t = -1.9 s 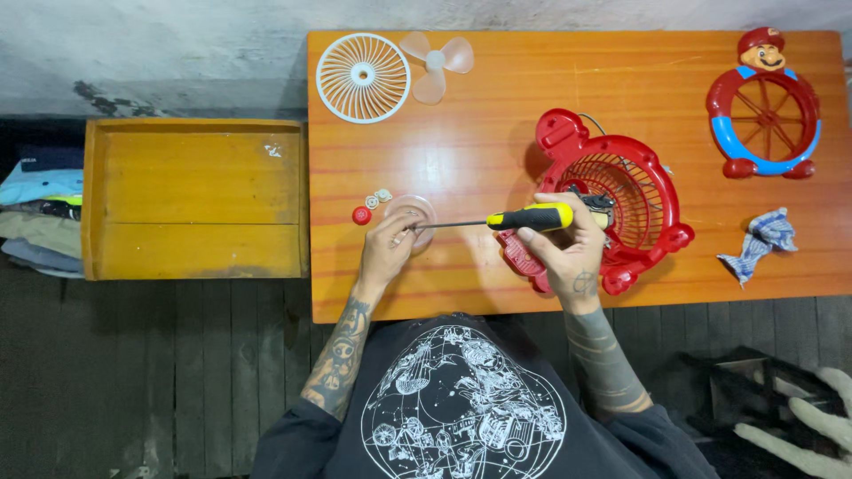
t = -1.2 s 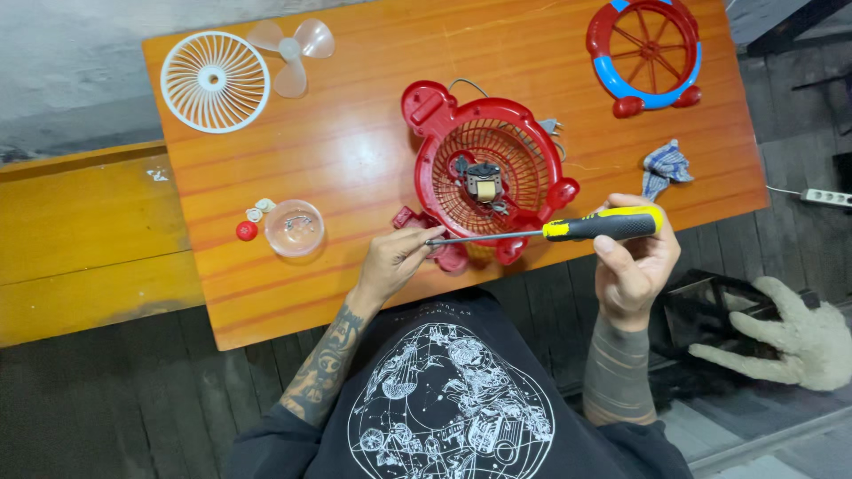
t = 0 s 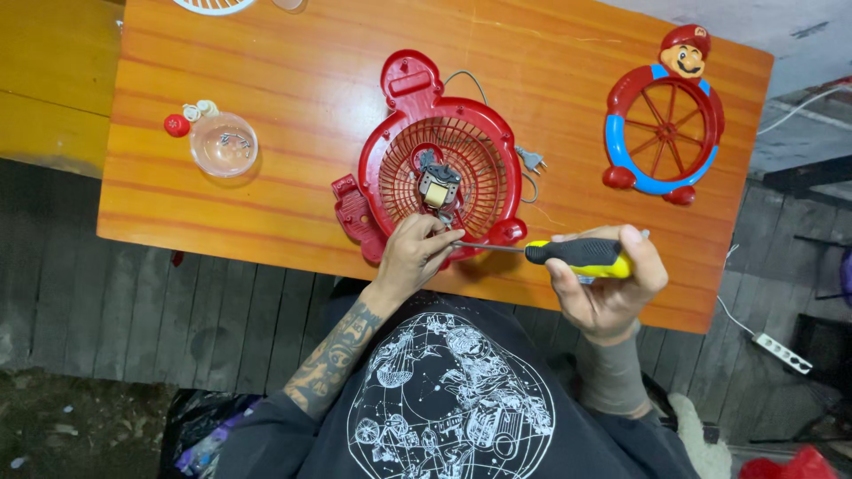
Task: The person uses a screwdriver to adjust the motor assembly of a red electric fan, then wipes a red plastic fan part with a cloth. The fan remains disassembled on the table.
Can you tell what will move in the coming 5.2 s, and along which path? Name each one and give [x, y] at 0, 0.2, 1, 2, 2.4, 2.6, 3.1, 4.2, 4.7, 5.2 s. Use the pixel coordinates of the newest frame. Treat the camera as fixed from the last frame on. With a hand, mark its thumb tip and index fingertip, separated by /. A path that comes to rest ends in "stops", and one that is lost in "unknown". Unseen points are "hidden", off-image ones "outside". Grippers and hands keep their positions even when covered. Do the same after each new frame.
yellow and black screwdriver: [556, 253] [558, 213] [546, 97] [522, 89] [515, 85] [510, 84] [470, 126] hidden hidden hidden
small metal fan motor: [438, 186] [438, 186] [459, 196] [471, 200] [469, 197] [469, 195] [471, 194] [469, 189] [469, 182] [470, 179]
red fan housing with rear grille: [439, 177] [439, 177] [458, 190] [468, 198] [465, 195] [466, 191] [469, 192] [464, 184] [467, 183] [468, 175]
left hand: [454, 248]/[461, 232] [454, 235]/[463, 220] [454, 202]/[439, 174] [455, 222]/[453, 187] [455, 218]/[452, 185] [455, 218]/[452, 185] [455, 217]/[451, 187] [475, 211]/[447, 189] [475, 208]/[451, 185] [476, 206]/[450, 181]
right hand: [546, 260]/[622, 231] [561, 232]/[617, 179] [545, 113]/[595, 39] [523, 102]/[557, 25] [518, 99]/[550, 20] [514, 97]/[544, 17] [477, 146]/[473, 95] [430, 153]/[403, 112] [416, 155]/[406, 123] [420, 171]/[436, 133]

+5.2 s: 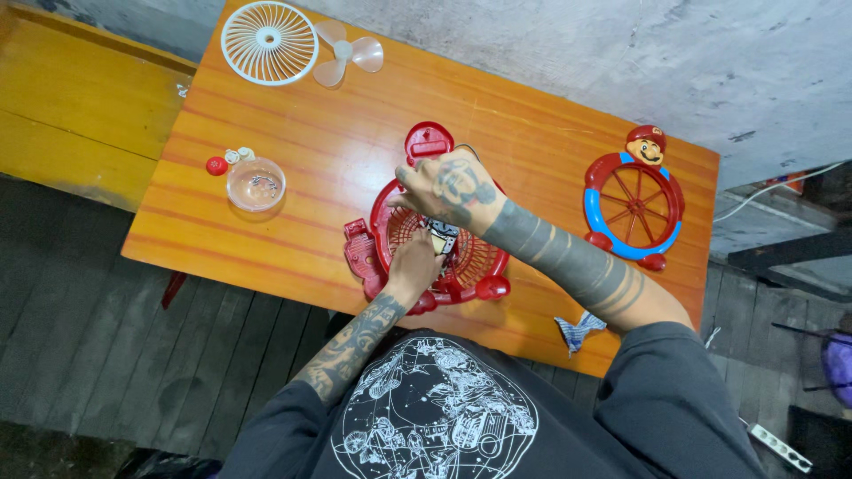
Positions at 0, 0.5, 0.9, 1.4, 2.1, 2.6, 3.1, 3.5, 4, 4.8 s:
right hand: [401, 206]/[415, 180] [408, 191]/[424, 167] [411, 182]/[423, 160] [423, 189]/[415, 161] [444, 189]/[431, 161] [436, 184]/[423, 144] [446, 187]/[428, 149] [445, 189]/[434, 162] [438, 197]/[424, 159] [443, 204]/[428, 179]

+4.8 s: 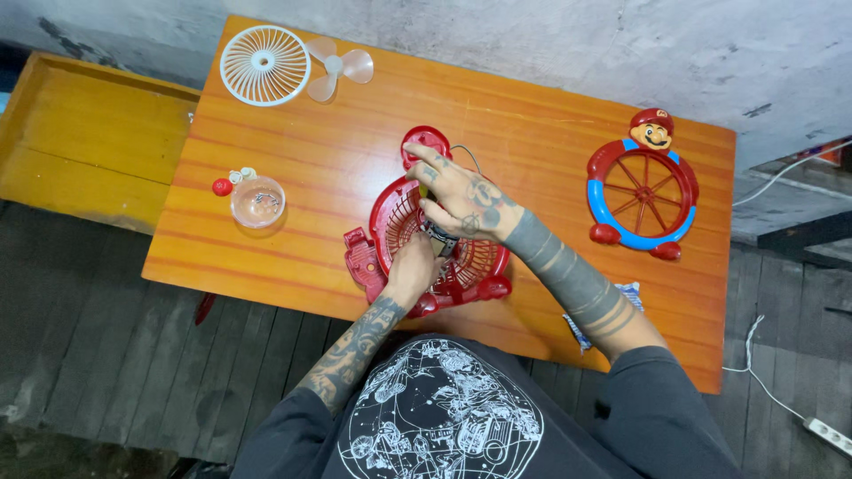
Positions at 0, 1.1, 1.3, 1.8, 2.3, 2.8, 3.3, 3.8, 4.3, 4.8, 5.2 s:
yellow and black screwdriver: [426, 192] [440, 195] [433, 188] [422, 175] [431, 161] [433, 169] [440, 162] stops
right hand: [426, 200]/[409, 177] [434, 206]/[428, 176] [437, 199]/[419, 171] [409, 177]/[426, 161] [432, 164]/[418, 130] [411, 165]/[436, 155] [436, 153]/[435, 139] [434, 154]/[422, 125] [430, 169]/[419, 132] [432, 169]/[423, 129] [426, 167]/[428, 141]

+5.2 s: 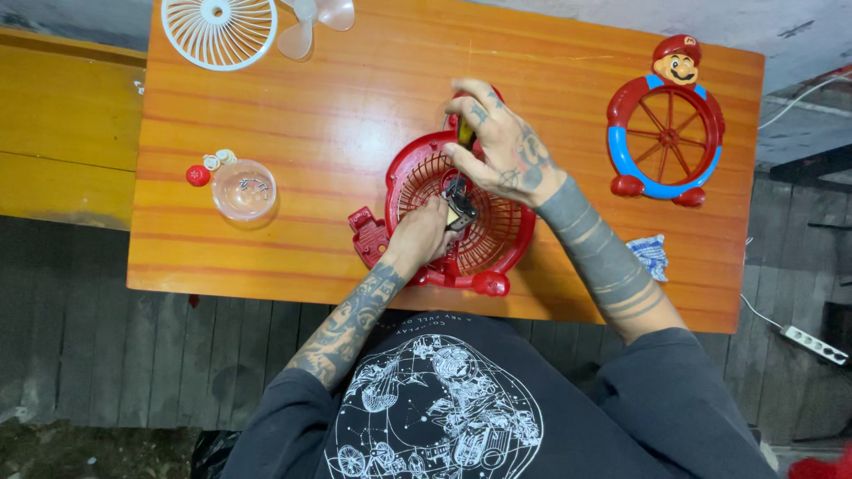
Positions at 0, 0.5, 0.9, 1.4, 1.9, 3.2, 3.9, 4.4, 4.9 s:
yellow and black screwdriver: [465, 134] [477, 141] [469, 139] [473, 138] [469, 129] [474, 154] [472, 153] [463, 157] [465, 156]
right hand: [451, 145]/[453, 112] [453, 134]/[475, 120] [466, 145]/[447, 109] [467, 143]/[454, 115] [453, 142]/[473, 108] [460, 151]/[472, 125] [461, 143]/[457, 116] stops

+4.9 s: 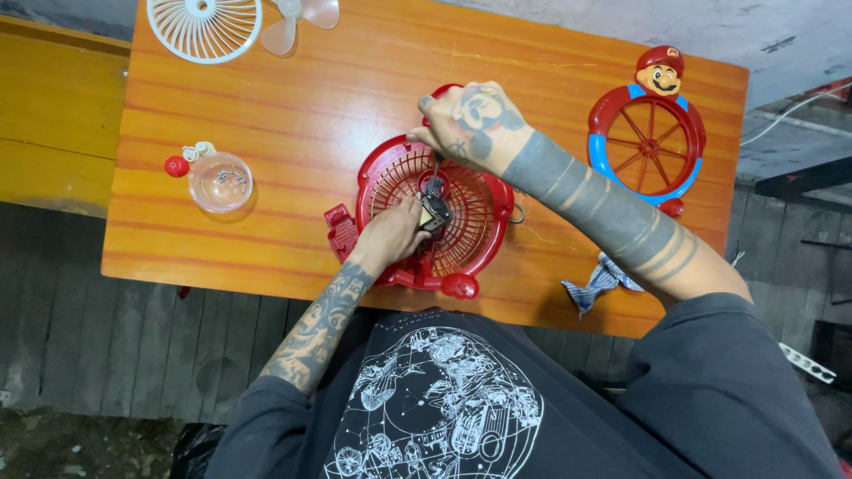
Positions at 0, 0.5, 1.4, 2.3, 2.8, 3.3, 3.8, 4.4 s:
yellow and black screwdriver: [438, 158] [443, 158] [436, 144] [438, 151] [435, 151] [424, 148] [433, 153] [512, 148]
right hand: [418, 138]/[436, 116] [431, 144]/[452, 114] [420, 142]/[444, 113] [425, 137]/[448, 108] [412, 135]/[434, 117] [416, 141]/[404, 115] [416, 118]/[433, 111] [520, 131]/[549, 120]

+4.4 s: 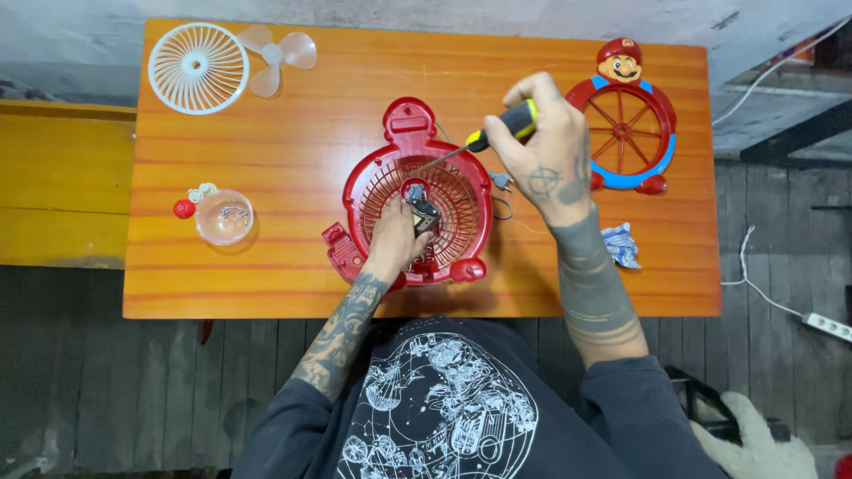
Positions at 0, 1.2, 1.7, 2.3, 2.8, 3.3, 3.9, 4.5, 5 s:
yellow and black screwdriver: [487, 136] [580, 207] [575, 206] [588, 230] [562, 216] [587, 237] [592, 231] [588, 239] [542, 223]
small metal fan motor: [421, 216] [411, 197] [403, 203] [408, 209] [428, 211] [415, 212] [404, 201] [378, 202] [390, 206]
left hand: [428, 237]/[405, 209] [401, 207]/[414, 195] [387, 211]/[411, 197] [386, 202]/[415, 205] [423, 222]/[434, 208] [429, 223]/[429, 206] [403, 208]/[410, 189] [362, 201]/[383, 188] [371, 201]/[407, 201]
right hand: [492, 119]/[516, 105] [613, 208]/[628, 206] [611, 208]/[622, 206] [634, 234]/[627, 225] [599, 223]/[594, 207] [629, 243]/[621, 227] [633, 236]/[624, 221] [624, 239]/[615, 230] [551, 228]/[548, 216]

